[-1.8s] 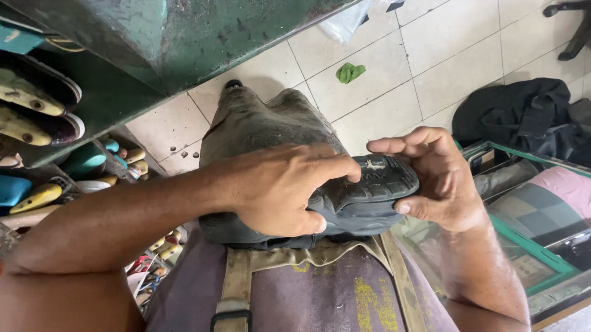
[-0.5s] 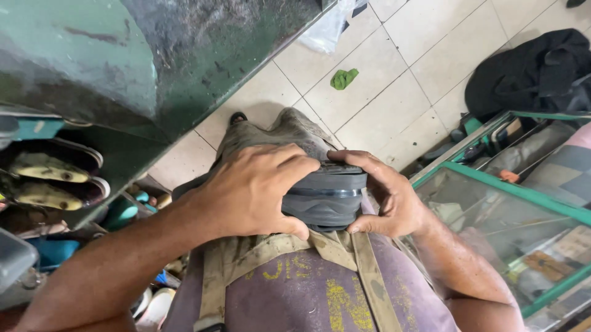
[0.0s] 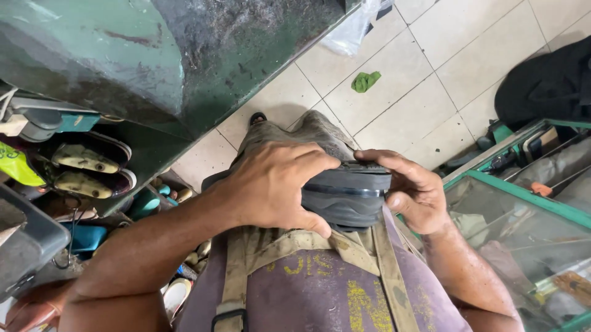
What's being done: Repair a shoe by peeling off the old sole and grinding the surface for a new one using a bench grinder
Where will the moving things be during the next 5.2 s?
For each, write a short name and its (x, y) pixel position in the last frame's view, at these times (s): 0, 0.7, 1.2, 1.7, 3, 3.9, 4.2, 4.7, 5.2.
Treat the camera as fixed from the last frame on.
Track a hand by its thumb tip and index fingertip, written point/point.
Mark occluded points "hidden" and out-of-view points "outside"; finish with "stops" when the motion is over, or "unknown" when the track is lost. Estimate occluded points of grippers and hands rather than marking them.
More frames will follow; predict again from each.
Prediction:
dark gray sandal with loose sole: (305, 194) (307, 205) (305, 203) (309, 200) (291, 163) (269, 118) (271, 121) (264, 123) (230, 146)
U-shaped dark rubber heel piece: (344, 181) hidden hidden (350, 193) (334, 119) (286, 68) (286, 72) (281, 77) (236, 106)
left hand: (328, 237)/(336, 164) (332, 249)/(337, 167) (333, 249)/(341, 156) (326, 242)/(337, 164) (301, 173)/(309, 76) (236, 59)/(288, 56) (244, 57)/(283, 58) (239, 67)/(250, 27) (234, 130)/(222, 51)
right hand: (392, 200)/(379, 161) (333, 191)/(340, 182) (335, 197)/(332, 179) (376, 222)/(365, 171) (342, 162)/(330, 85) (293, 96)/(298, 24) (291, 131)/(280, 52) (291, 127)/(284, 53) (254, 163)/(264, 108)

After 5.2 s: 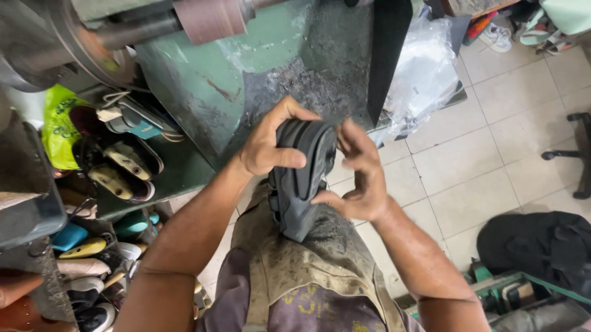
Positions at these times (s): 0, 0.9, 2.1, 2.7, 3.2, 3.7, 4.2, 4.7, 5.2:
dark gray sandal with loose sole: (300, 180) (290, 177) (288, 185) (281, 183) (279, 175) (285, 180) (279, 184) stops
U-shaped dark rubber heel piece: (317, 155) (298, 144) (311, 158) (299, 154) (286, 144) (294, 153) (291, 157) (293, 156) (286, 159)
left hand: (310, 170)/(318, 121) (301, 117)/(308, 110) (328, 149)/(314, 129) (300, 159)/(306, 125) (269, 141)/(287, 110) (275, 157)/(293, 118) (277, 164)/(294, 123) (283, 157)/(299, 125) (273, 163)/(289, 126)
right hand: (309, 199)/(341, 161) (307, 172)/(313, 142) (317, 188)/(330, 132) (337, 199)/(362, 189) (325, 202)/(342, 196) (330, 209)/(349, 207) (331, 211)/(350, 206) (329, 211)/(349, 200) (326, 218)/(346, 211)

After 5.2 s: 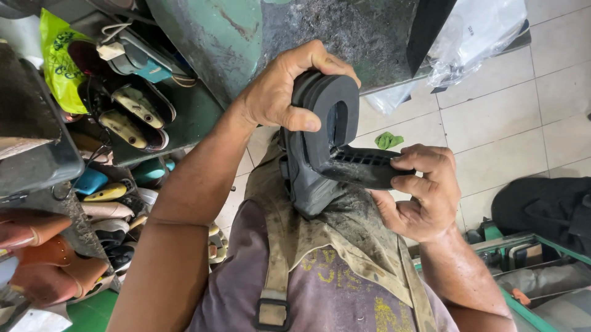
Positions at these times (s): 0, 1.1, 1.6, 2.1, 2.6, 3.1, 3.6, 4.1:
dark gray sandal with loose sole: (317, 148) (319, 146) (331, 148) (337, 154) (330, 164) (332, 177) (337, 179) (334, 168)
U-shaped dark rubber heel piece: (332, 118) (333, 115) (359, 109) (366, 121) (361, 138) (363, 158) (375, 166) (362, 144)
left hand: (318, 124)/(338, 75) (314, 122)/(332, 74) (362, 109)/(373, 73) (378, 123)/(386, 85) (363, 161)/(388, 96) (350, 196)/(378, 126) (359, 200)/(393, 139) (356, 168)/(387, 99)
right hand: (373, 190)/(398, 184) (373, 209)/(382, 220) (397, 131)/(413, 116) (392, 120)/(404, 90) (411, 172)/(437, 155) (409, 224)/(435, 225) (420, 183)/(431, 175) (382, 143)/(397, 122)

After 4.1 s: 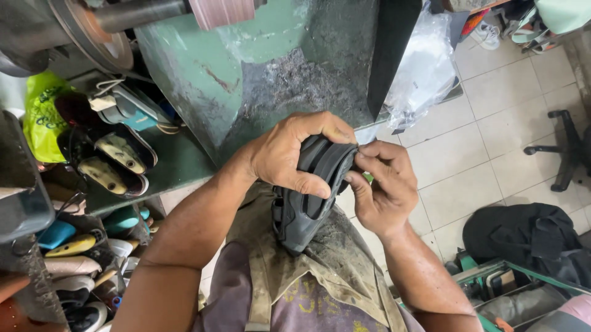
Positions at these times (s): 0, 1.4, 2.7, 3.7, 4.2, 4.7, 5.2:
dark gray sandal with loose sole: (309, 196) (309, 197) (298, 173) (301, 178) (303, 183) stops
U-shaped dark rubber heel piece: (331, 173) (331, 178) (318, 142) (323, 146) (326, 157) stops
left hand: (328, 193)/(348, 137) (331, 199)/(348, 147) (325, 109)/(329, 111) (332, 112)/(329, 117) (337, 124)/(335, 129) (336, 129)/(337, 132) (327, 130)/(338, 135)
right hand: (348, 173)/(358, 155) (355, 174)/(358, 168) (329, 149)/(327, 132) (324, 178)/(333, 157) (336, 154)/(335, 137) (329, 155)/(339, 106) (322, 166)/(336, 109)

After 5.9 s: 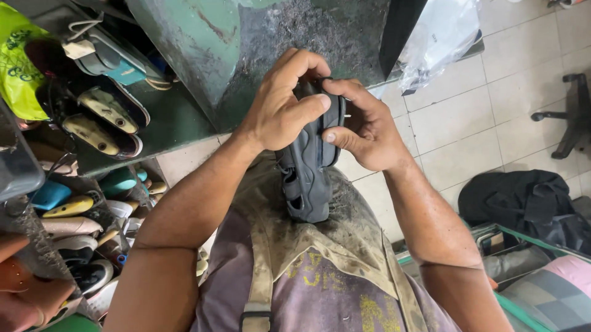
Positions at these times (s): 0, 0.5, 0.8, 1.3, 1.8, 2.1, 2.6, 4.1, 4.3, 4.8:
dark gray sandal with loose sole: (310, 155) (311, 154) (315, 152) (305, 149) (307, 144) (318, 148) (321, 153) outside outside hidden
U-shaped dark rubber heel piece: (330, 124) (328, 125) (329, 125) (308, 117) (279, 111) (285, 123) (289, 130) (268, 34) (274, 28) (250, 6)
left hand: (321, 101)/(325, 80) (334, 107)/(332, 63) (337, 117)/(340, 76) (307, 121)/(312, 79) (257, 106)/(267, 71) (259, 129)/(273, 87) (263, 148)/(274, 97) (279, 63)/(264, 43) (287, 43)/(286, 43) (263, 31)/(248, 0)
right hand: (328, 134)/(327, 86) (329, 135)/(331, 82) (329, 144)/(330, 82) (363, 147)/(380, 140) (327, 176)/(332, 178) (341, 190)/(341, 193) (341, 176)/(343, 161) (277, 22)/(282, 16) (268, 25)/(269, 17) (255, 14)/(256, 2)

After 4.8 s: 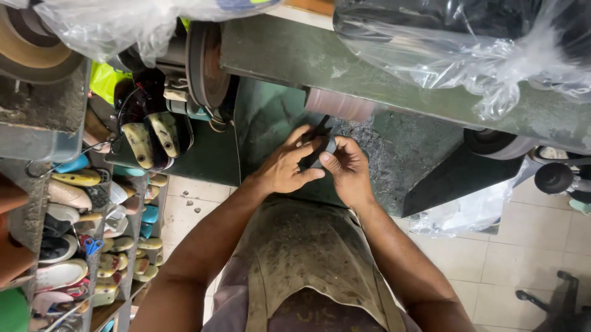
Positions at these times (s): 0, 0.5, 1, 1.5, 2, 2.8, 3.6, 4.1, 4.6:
U-shaped dark rubber heel piece: (321, 146) (337, 138) (335, 138) (337, 138) (337, 139) (341, 140) (340, 139) (341, 139) (343, 147)
left hand: (321, 170)/(322, 142) (335, 157)/(342, 129) (336, 154)/(341, 127) (341, 152)/(344, 130) (342, 157)/(345, 132) (344, 159)/(347, 141) (345, 156)/(345, 140) (347, 155)/(346, 137) (343, 172)/(335, 160)
right hand: (322, 153)/(328, 143) (340, 138)/(344, 131) (340, 138)/(344, 130) (339, 136)/(344, 129) (338, 139)/(344, 130) (341, 141)/(347, 134) (341, 136)/(346, 130) (342, 136)/(345, 130) (359, 126)/(356, 126)

